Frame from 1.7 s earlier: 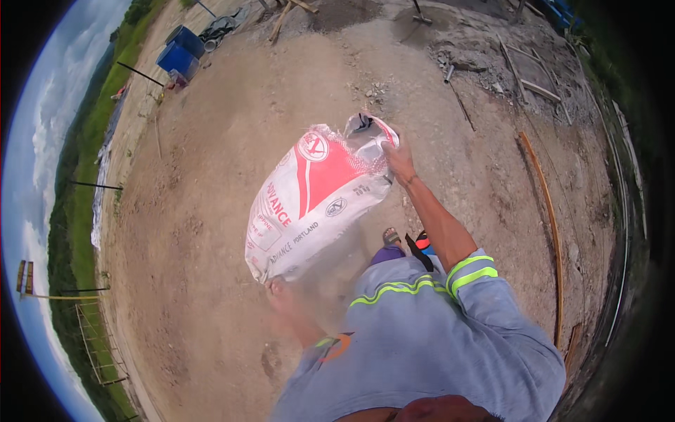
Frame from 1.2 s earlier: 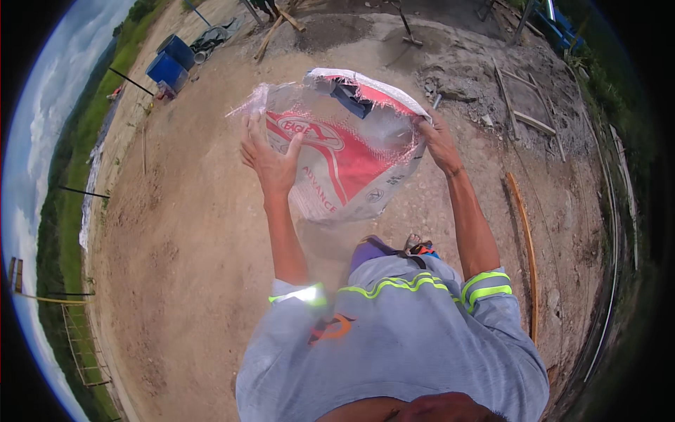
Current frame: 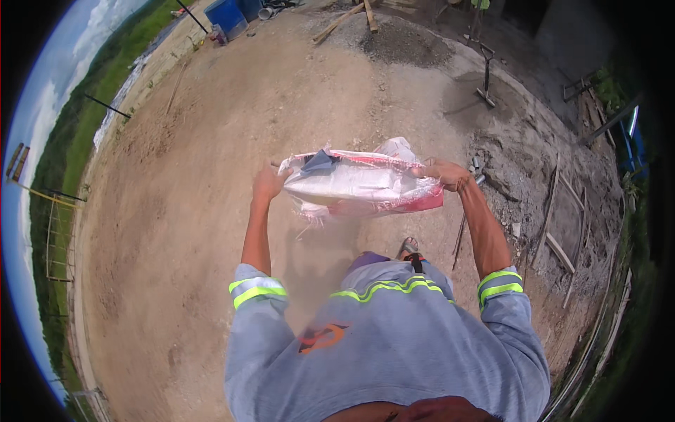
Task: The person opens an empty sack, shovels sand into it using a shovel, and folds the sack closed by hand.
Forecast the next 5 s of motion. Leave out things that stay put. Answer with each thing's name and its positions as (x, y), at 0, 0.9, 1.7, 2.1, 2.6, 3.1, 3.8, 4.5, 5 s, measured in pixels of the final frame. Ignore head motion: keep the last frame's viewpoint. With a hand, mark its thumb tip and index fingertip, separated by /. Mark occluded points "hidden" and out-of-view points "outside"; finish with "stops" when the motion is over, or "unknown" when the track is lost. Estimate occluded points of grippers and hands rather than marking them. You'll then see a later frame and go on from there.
white and red cement sack: (364, 183) (397, 90) (426, 70) (428, 59) (428, 44) (416, 41) (432, 27) (451, 29) (457, 46)
left hand: (289, 172)/(275, 166) (420, 107)/(420, 102) (409, 54)/(406, 57) (400, 48)/(397, 36) (424, 27)/(423, 24) (377, 37)/(376, 30) (431, 17)/(427, 19) (446, 16)/(449, 14) (448, 33)/(454, 34)
right hand: (414, 170)/(409, 175) (445, 99)/(464, 87) (446, 59)/(438, 60) (450, 54)/(444, 53) (442, 56)/(457, 53) (443, 40)/(438, 44) (442, 30)/(458, 34) (466, 44)/(465, 50) (481, 77)/(483, 83)

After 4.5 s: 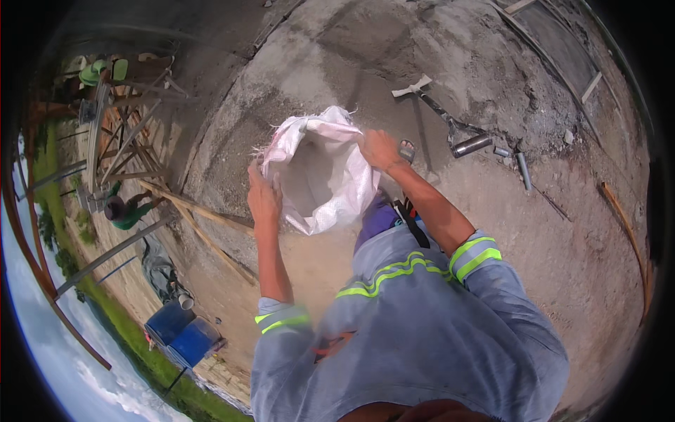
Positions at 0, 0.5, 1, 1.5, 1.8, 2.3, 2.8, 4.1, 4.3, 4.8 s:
white and red cement sack: (316, 171) (315, 126) (335, 106) (350, 109) (348, 113) (358, 117) (333, 121) (340, 120) (345, 118) (335, 117)
black-handled shovel: (438, 111) (438, 111) (424, 115) (426, 118) (440, 128) (474, 141) (411, 119) (452, 183) (427, 131) (456, 140)
left hand: (272, 174)/(260, 162) (282, 142)/(280, 124) (314, 118)/(306, 103) (326, 122)/(319, 106) (326, 129)/(321, 110) (351, 133)/(339, 115) (360, 139)/(353, 120) (342, 143)/(330, 127) (345, 139)/(334, 123) (340, 129)/(340, 120)
right hand: (356, 138)/(367, 140) (400, 105)/(408, 104) (421, 125)/(428, 130) (421, 122)/(426, 124) (437, 133)/(440, 134) (472, 142)/(475, 141) (415, 123)/(418, 117) (447, 183)/(452, 185) (419, 123)/(423, 129) (450, 143)/(453, 142)

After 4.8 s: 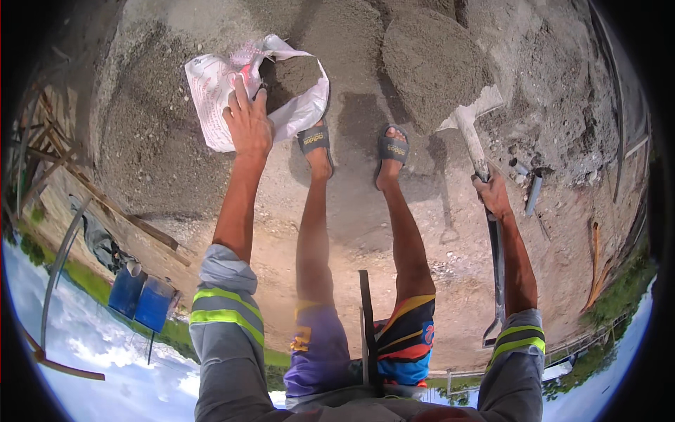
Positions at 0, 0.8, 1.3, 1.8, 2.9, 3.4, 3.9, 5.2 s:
white and red cement sack: (253, 90) (237, 106) (254, 103) (250, 114) (232, 127) (256, 130) (222, 132) (266, 99)
black-handled shovel: (485, 179) (382, 102) (351, 105) (297, 120) (469, 71) (419, 63) stops
left hand: (262, 115)/(263, 95) (275, 91)/(276, 76) (285, 127)/(254, 125) (265, 141)/(263, 135) (251, 158)/(242, 164) (278, 148)/(285, 150) (201, 191)/(213, 184) (190, 100)/(201, 101)
right hand: (474, 179)/(476, 174) (385, 114)/(392, 101) (355, 121)/(364, 110) (303, 122)/(322, 112) (461, 59)/(471, 62) (307, 71)/(298, 45) (254, 67)/(259, 76) (265, 56)/(278, 50)

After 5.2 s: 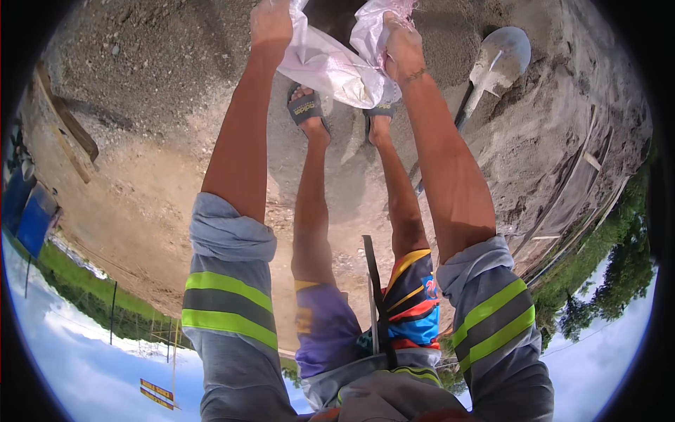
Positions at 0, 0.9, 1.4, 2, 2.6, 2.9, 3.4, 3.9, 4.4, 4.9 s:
white and red cement sack: (337, 53) (327, 39) (321, 39) (333, 27) (317, 26) (324, 14) stops
black-handled shovel: (464, 114) (464, 114) (464, 114) (464, 114) (464, 114) (438, 146) (405, 164) (435, 211) (416, 256) (407, 264)
left hand: outside/(293, 4) (317, 69)/(308, 66) (292, 56)/(266, 31) (265, 25)/outside (286, 86)/(265, 92) (353, 181)/(345, 172) (386, 196)/(367, 183) (465, 170)/(456, 175) (434, 231)/(427, 235) (415, 248)/(410, 251)
right hand: (385, 25)/(387, 27) outside (356, 73)/(346, 61) (411, 93)/(409, 79) (430, 51)/(437, 51) (419, 177)/(423, 179) (399, 178)/(403, 182) (404, 262)/(394, 258) (365, 330)/(362, 323) (362, 361)/(355, 358)

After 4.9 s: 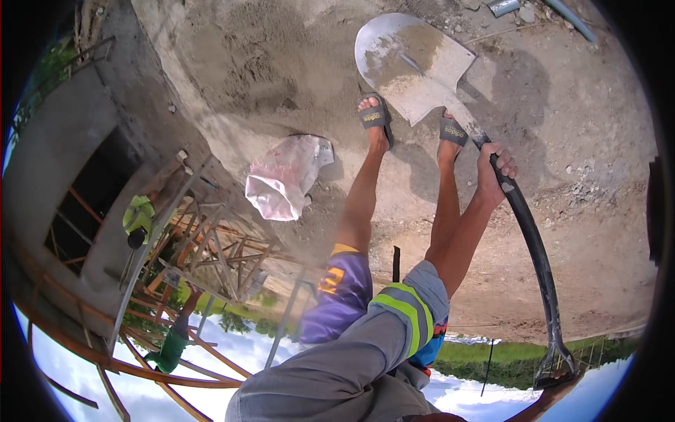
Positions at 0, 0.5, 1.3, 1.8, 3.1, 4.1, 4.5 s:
black-handled shovel: (503, 177) (505, 181) (402, 128) (433, 193) (197, 246) (441, 167) (392, 151)
left hand: (493, 142)/(491, 156) (508, 164)/(507, 173) (385, 98)/(386, 104) (402, 161)/(405, 168) (230, 200)/(234, 195) (430, 141)/(432, 146) (369, 123)/(371, 127)
right hand: (586, 366)/(573, 363) (584, 362)/(572, 364) (544, 250)/(532, 258) (620, 324)/(606, 333) outside/(106, 401) (552, 289)/(544, 298) (501, 240)/(496, 248)

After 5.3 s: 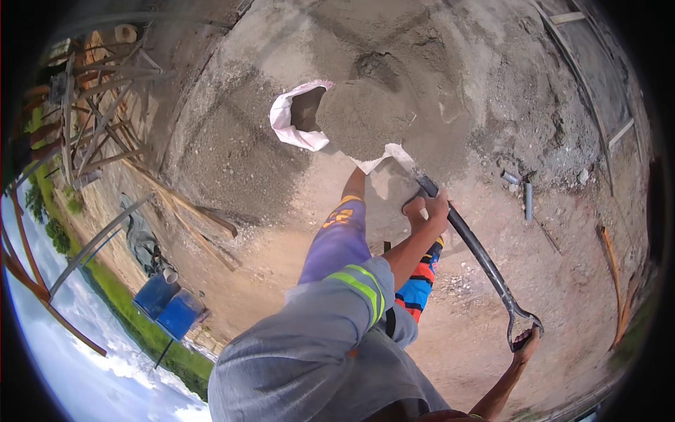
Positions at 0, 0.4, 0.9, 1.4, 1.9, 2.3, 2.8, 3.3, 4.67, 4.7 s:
black-handled shovel: (448, 211) (363, 155) (384, 156) (414, 210) (389, 142) (390, 159) (419, 235) (408, 241) (449, 240) (449, 244)
left hand: (436, 183)/(440, 193) (347, 126)/(350, 129) (360, 116)/(364, 120) (416, 189)/(415, 193) (376, 105)/(375, 108) (389, 140)/(388, 141) (417, 210)/(417, 214) (403, 214)/(402, 220) (457, 238)/(454, 238) (459, 241)/(456, 241)
right hand: (537, 319)/(531, 330) (505, 236)/(482, 219) (588, 379)/(608, 316) (453, 329)/(447, 335) (423, 229)/(419, 233) (430, 259)/(425, 265) (473, 338)/(465, 345) (492, 348)/(484, 358) (476, 349)/(469, 354) (478, 352)/(470, 357)

